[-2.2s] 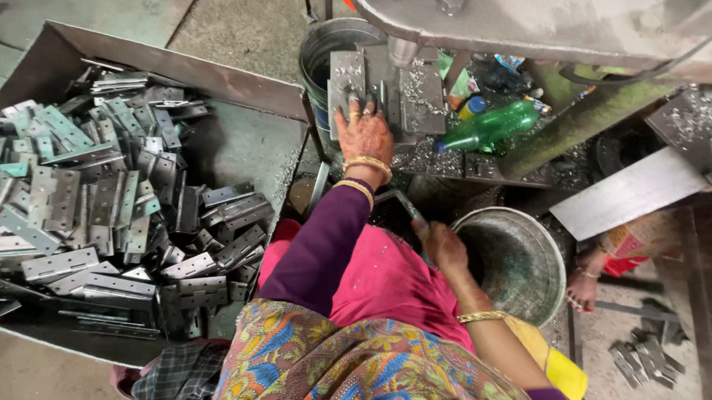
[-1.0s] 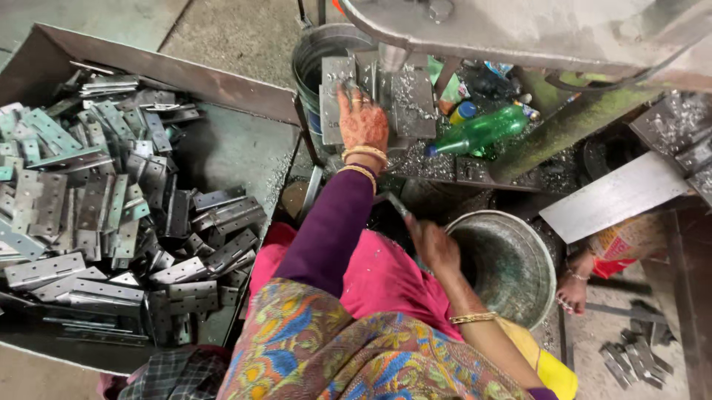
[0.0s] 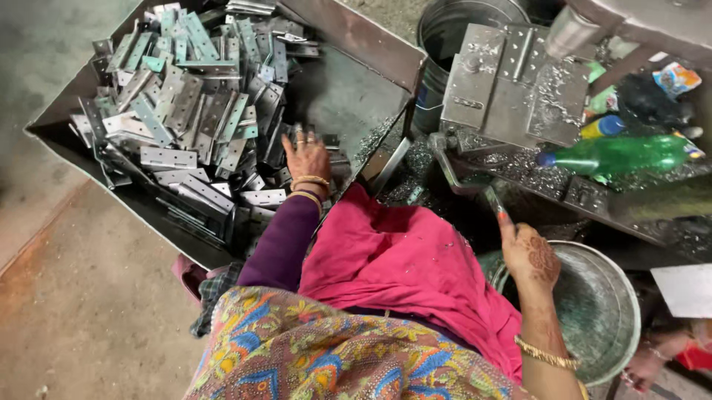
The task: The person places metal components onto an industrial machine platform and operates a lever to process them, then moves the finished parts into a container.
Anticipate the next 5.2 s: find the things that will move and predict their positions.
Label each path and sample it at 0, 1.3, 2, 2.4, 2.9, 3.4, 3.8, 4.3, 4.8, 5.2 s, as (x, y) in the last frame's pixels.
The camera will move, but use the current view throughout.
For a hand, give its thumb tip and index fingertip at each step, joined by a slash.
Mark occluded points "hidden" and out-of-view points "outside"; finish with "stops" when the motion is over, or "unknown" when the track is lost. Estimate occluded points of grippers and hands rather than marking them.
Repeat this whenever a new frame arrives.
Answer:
bent metal lever handle: (485, 189) (504, 179) (500, 188) (483, 189) (489, 180) (486, 184) (520, 173) (511, 161) (494, 187) (496, 184)
steel hinge: (523, 54) (520, 45) (536, 25) (524, 17) hidden hidden hidden hidden hidden hidden
steel hinge: (317, 148) (510, 92) (526, 77) (515, 65) (522, 50) (526, 37) hidden hidden hidden hidden
steel hinge: hidden hidden hidden hidden hidden hidden (500, 130) (505, 107) (514, 80) (515, 71)
left hand: (324, 147)/(321, 137) (500, 126)/(495, 115) (511, 100)/(510, 86) (505, 104)/(500, 91) (505, 90)/(501, 80) (513, 78)/(505, 72) (493, 138)/(503, 124) (490, 131)/(484, 128) (501, 110)/(499, 98) (508, 94)/(500, 88)
right hand: (499, 223)/(510, 240) (517, 204)/(524, 209) (512, 207)/(521, 233) (500, 217)/(504, 233) (499, 208)/(509, 229) (495, 216)/(504, 232) (552, 165)/(566, 163) (521, 164)/(535, 179) (508, 208)/(514, 223) (508, 203)/(512, 229)

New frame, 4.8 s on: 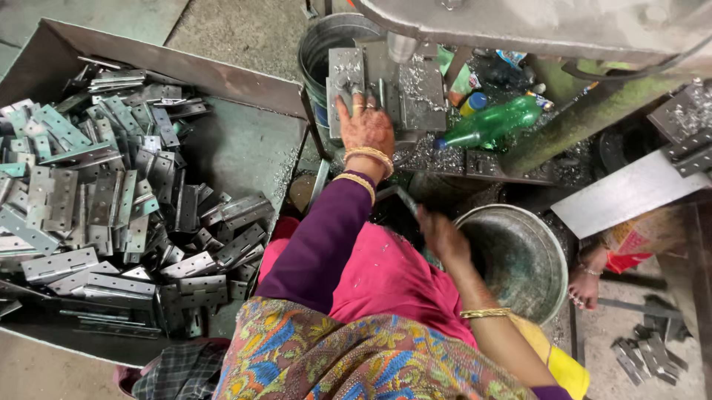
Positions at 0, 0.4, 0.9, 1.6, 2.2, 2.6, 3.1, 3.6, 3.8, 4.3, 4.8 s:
steel hinge: (382, 97) (381, 89) (376, 70) (380, 73) (380, 73) (380, 73) (378, 59) (381, 64) (379, 44) hidden hidden
steel hinge: hidden hidden hidden hidden (277, 174) (381, 116) (382, 103) (384, 103) (383, 86) (387, 86) (381, 73)
left hand: (379, 124)/(376, 115) (381, 109)/(375, 105) (375, 110)/(370, 98) (322, 154)/(313, 135) (271, 184)/(269, 172) (380, 139)/(375, 132) (383, 135)/(376, 125) (384, 132)/(378, 128) (383, 121)/(379, 110) (381, 118)/(379, 106) (382, 110)/(375, 100)
right hand: (416, 204)/(429, 215) (416, 200)/(430, 221) (412, 212)/(425, 226) (420, 214)/(430, 231) (416, 214)/(435, 216) (411, 216)/(433, 216) (410, 211)/(428, 224) (420, 205)/(434, 223) (414, 221)/(430, 232) (416, 222)/(431, 235) (419, 213)/(433, 220)

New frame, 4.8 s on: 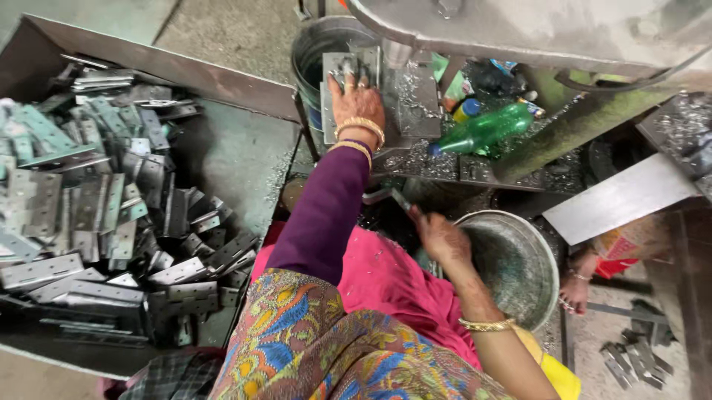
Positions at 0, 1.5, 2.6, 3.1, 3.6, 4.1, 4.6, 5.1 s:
bent metal lever handle: (392, 191) (395, 192) (407, 195) (385, 192) (410, 194) (410, 194) (394, 178) (402, 171)
steel hinge: hidden (379, 82) (379, 68) (379, 68) (379, 68) (379, 68) (376, 69) (379, 43)
steel hinge: hidden hidden hidden (238, 219) (422, 161) (415, 152) (380, 110) (384, 85)
left hand: (378, 104)/(371, 94) (381, 115)/(376, 106) (362, 133)/(358, 108) (248, 223)/(248, 215) (413, 175)/(408, 149) (398, 139)/(388, 128) (377, 130)/(373, 122) (385, 121)/(379, 115)
right hand: (416, 207)/(430, 214) (418, 212)/(426, 225) (431, 209)/(442, 213) (412, 209)/(422, 216) (425, 207)/(449, 181) (436, 187)/(440, 172) (407, 190)/(428, 195) (421, 196)/(437, 202)

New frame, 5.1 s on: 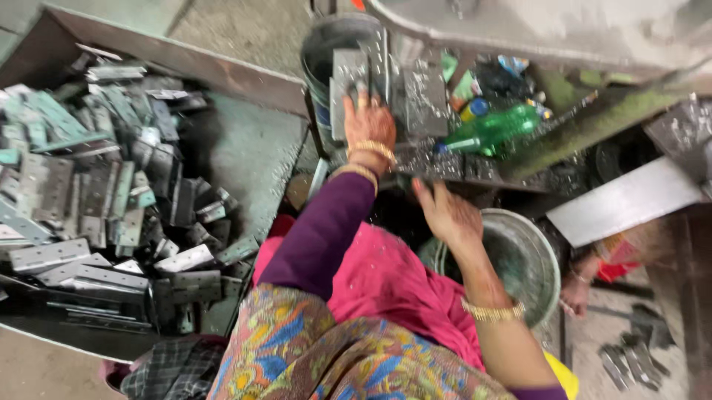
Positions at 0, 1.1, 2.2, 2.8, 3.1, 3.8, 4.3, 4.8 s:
bent metal lever handle: (403, 174) (395, 194) (405, 184) (397, 201) (395, 195) (398, 184) (393, 191) (390, 190)
steel hinge: (387, 89) (384, 61) hidden hidden hidden hidden hidden hidden
steel hinge: hidden hidden (386, 100) (389, 94) (387, 73) (389, 74) (394, 66) (381, 58)
left hand: (387, 124)/(381, 118) (382, 103)/(379, 95) (391, 128)/(381, 123) (385, 126)/(379, 123) (387, 107)/(382, 96) (396, 105)/(389, 105) (400, 99)/(392, 93) (393, 103)/(382, 97)
right hand: (420, 200)/(435, 206) (412, 218)/(426, 220) (415, 205)/(433, 206) (411, 222)/(425, 233) (416, 212)/(430, 219) (429, 189)/(440, 195) (426, 201)/(435, 216) (416, 215)/(433, 221)

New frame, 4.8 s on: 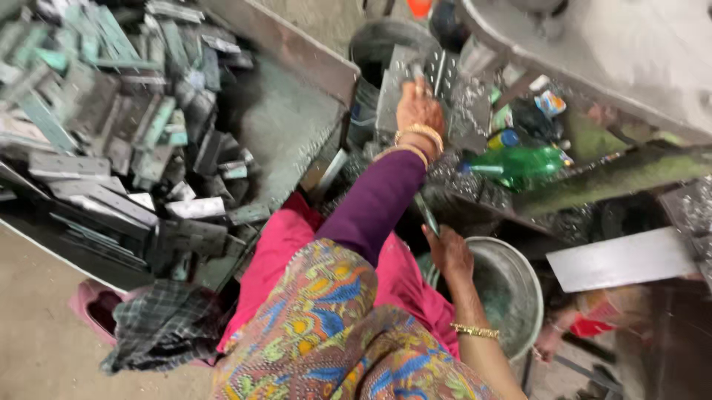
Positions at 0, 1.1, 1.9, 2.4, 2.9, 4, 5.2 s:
steel hinge: (439, 73) (435, 80) (435, 80) (435, 80) (436, 58) hidden hidden
steel hinge: hidden hidden (250, 132) (423, 127) (426, 98) (434, 76) hidden
left hand: (436, 118)/(425, 110) (245, 117)/(239, 111) (247, 133)/(249, 128) (426, 155)/(426, 140) (427, 132)/(420, 122) (428, 104)/(423, 94) (427, 146)/(422, 132)
right hand: (426, 229)/(440, 240) (421, 239)/(429, 245) (420, 240)/(428, 247) (421, 236)/(435, 242) (422, 231)/(437, 235) (428, 232)/(447, 235) (436, 212)/(452, 213)

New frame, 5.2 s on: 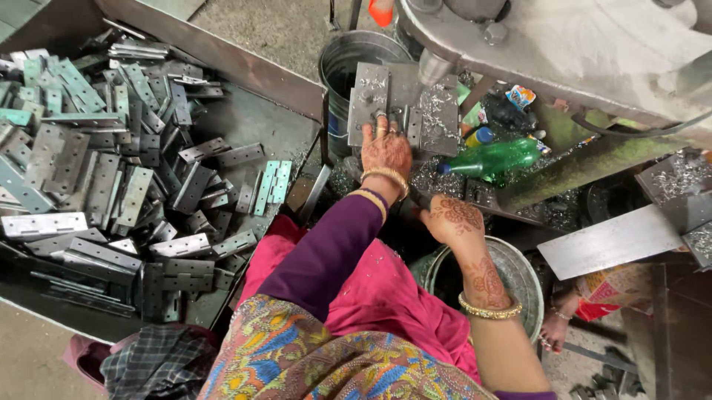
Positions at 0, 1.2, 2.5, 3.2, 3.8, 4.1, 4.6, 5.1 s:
bent metal lever handle: (409, 198) (406, 191) (406, 212) (404, 205) (410, 193) (396, 195) (407, 196) (401, 203)
steel hinge: (405, 124) (412, 85) (404, 89) (404, 89) (405, 72) (402, 67) (402, 58) hidden
steel hinge: hidden hidden (211, 144) (397, 128) (402, 112) (399, 107) (403, 97) (405, 85)
left hand: (404, 148)/(398, 135) (407, 117)/(404, 105) (238, 156)/(233, 149) (401, 161)/(397, 150) (401, 136)/(396, 129) (396, 143)/(391, 133) (401, 126)/(395, 121) (403, 117)/(398, 108)
right hand: (421, 212)/(437, 211) (421, 227)/(438, 230) (415, 248)/(429, 249) (414, 236)/(431, 234) (418, 225)/(436, 227) (415, 230)/(430, 232) (416, 228)/(434, 229) (412, 234)/(430, 235)

